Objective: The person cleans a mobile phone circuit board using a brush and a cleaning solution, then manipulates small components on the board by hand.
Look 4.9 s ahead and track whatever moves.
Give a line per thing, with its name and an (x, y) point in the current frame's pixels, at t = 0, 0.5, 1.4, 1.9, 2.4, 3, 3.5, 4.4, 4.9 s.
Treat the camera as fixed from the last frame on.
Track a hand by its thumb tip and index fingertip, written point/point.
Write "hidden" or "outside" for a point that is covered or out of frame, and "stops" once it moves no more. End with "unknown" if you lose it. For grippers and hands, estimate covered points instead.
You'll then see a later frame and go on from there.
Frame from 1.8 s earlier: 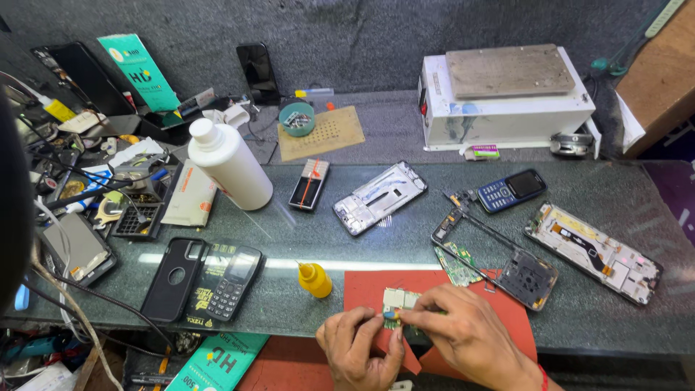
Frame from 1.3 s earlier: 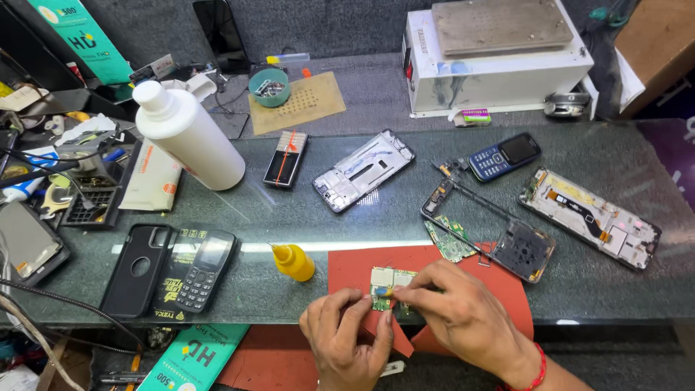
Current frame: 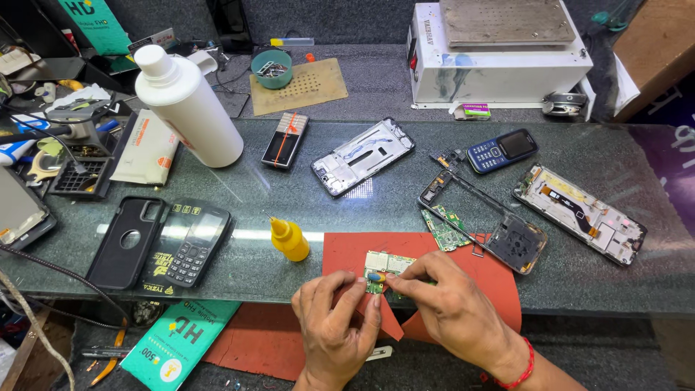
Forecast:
green phone circuit board with metal shields: (389, 268) (389, 267) (390, 269) (388, 267) (388, 268) (386, 263) (382, 259) stops
green toothbrush with blue and yellow head: (400, 280) (401, 277) (405, 268) (401, 280) (422, 279) (420, 267) (416, 268) stops
left hand: (378, 299)/(364, 283) (379, 299)/(365, 283) (379, 300)/(364, 284) (380, 299)/(363, 283) (382, 302)/(359, 275) (395, 316)/(390, 299) (397, 311)/(388, 286) stops
right hand: (414, 293)/(389, 280) (415, 289)/(390, 274) (420, 284)/(395, 265) (417, 291)/(390, 275) (437, 289)/(417, 270) (438, 280)/(410, 264) (429, 282)/(406, 266) (427, 272)/(404, 258) (432, 271)/(401, 261)

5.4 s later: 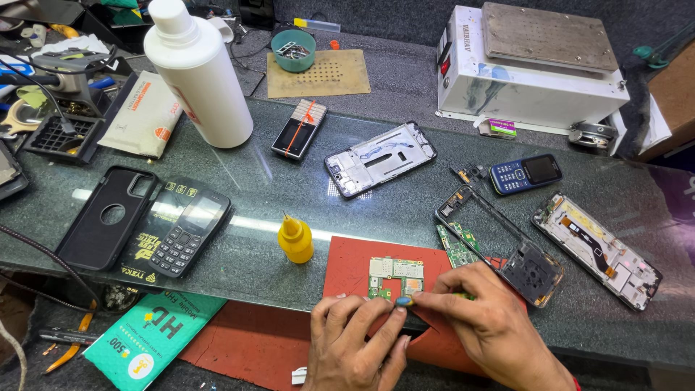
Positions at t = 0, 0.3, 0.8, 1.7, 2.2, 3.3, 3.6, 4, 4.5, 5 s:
green phone circuit board with metal shields: (396, 275) (403, 279) (412, 276) (406, 291) stops
green toothbrush with blue and yellow head: (432, 300) (488, 271) (496, 272) (494, 273) (496, 273) (495, 276) (495, 276) (490, 283) (471, 310) (455, 310)
small yellow squeeze bottle: (294, 240) (294, 240) (294, 240) (294, 240) (343, 324) (341, 320) (344, 320) (327, 314) (278, 269) (276, 268)
left hand: (405, 342)/(399, 312) (367, 337)/(357, 329) (393, 307)/(384, 271) (342, 258)/(284, 232) (337, 352)/(350, 303) (345, 344)/(355, 291) (345, 342)/(356, 292) (345, 335)/(344, 287) (312, 280)/(265, 250) (394, 321)/(388, 299)
right hand: (447, 310)/(421, 296) (482, 273)/(477, 249) (486, 276)/(487, 249) (488, 281)/(488, 258) (492, 282)/(493, 259) (491, 285)/(489, 262) (490, 286)/(488, 263) (487, 294)/(480, 269) (477, 327)/(453, 307) (468, 328)/(444, 311)

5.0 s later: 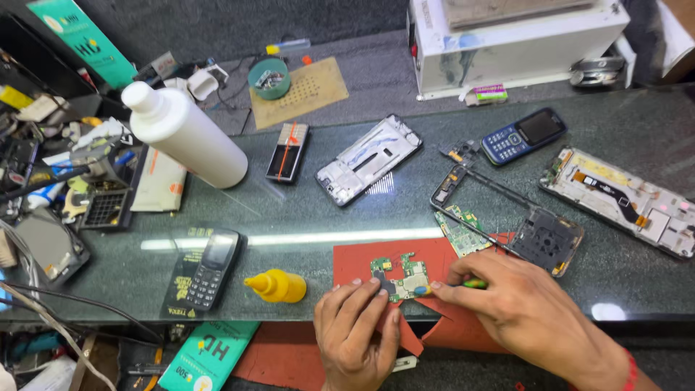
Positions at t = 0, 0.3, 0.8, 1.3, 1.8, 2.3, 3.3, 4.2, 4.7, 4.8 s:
green toothbrush with blue and yellow head: (451, 287) (444, 285) (447, 282) (445, 283) (442, 285) (454, 283) (505, 239) (437, 263) (452, 250) (451, 256)
left hand: (394, 309)/(382, 291) (394, 307)/(383, 289) (394, 308)/(383, 288) (393, 307)/(384, 289) (391, 307)/(382, 289) (390, 308)/(380, 290) (394, 310)/(361, 263) (396, 305)/(386, 281) (385, 299)/(376, 281) (386, 297)/(374, 280)
right hand: (468, 302)/(439, 290) (452, 306)/(429, 291) (460, 295)/(437, 285) (457, 295)/(437, 286) (456, 298)/(433, 289) (468, 292)/(443, 286) (516, 258)/(513, 237) (453, 278)/(426, 264) (459, 266)/(438, 251) (469, 269)/(441, 250)

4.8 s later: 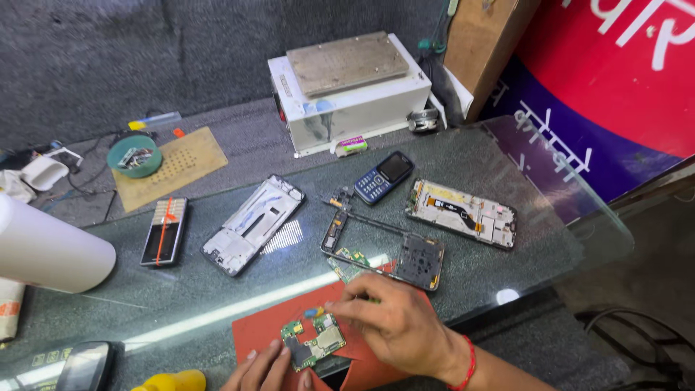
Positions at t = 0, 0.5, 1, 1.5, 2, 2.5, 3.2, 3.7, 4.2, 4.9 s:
green phone circuit board with metal shields: (314, 340) (298, 343) stops
green toothbrush with blue and yellow head: (341, 307) (327, 311) (336, 313) (337, 357) (340, 339) (340, 337) (341, 337) (339, 339) (336, 341) (318, 347)
small yellow squeeze bottle: (174, 383) (174, 383) (167, 388) outside outside outside outside outside outside (174, 373)
left hand: (299, 366)/(283, 351) (293, 383)/(276, 385) (204, 379)/(136, 385) outside outside outside outside outside outside (201, 373)/(152, 367)
right hand: (359, 315)/(331, 305) (332, 327)/(315, 313) (347, 319)/(330, 306) (346, 372)/(327, 367) (339, 356)/(333, 345) (342, 354)/(332, 343) (343, 352)/(332, 343) (343, 354)/(331, 345) (340, 358)/(328, 348) (331, 359)/(310, 354)

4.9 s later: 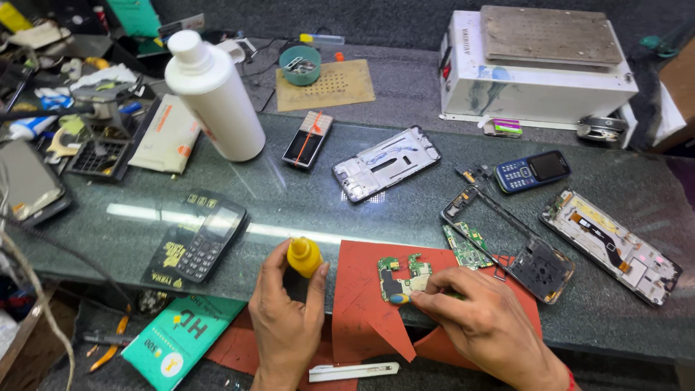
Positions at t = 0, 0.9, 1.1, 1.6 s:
left hand: (325, 268)/(293, 244) (399, 333)/(381, 293) stops

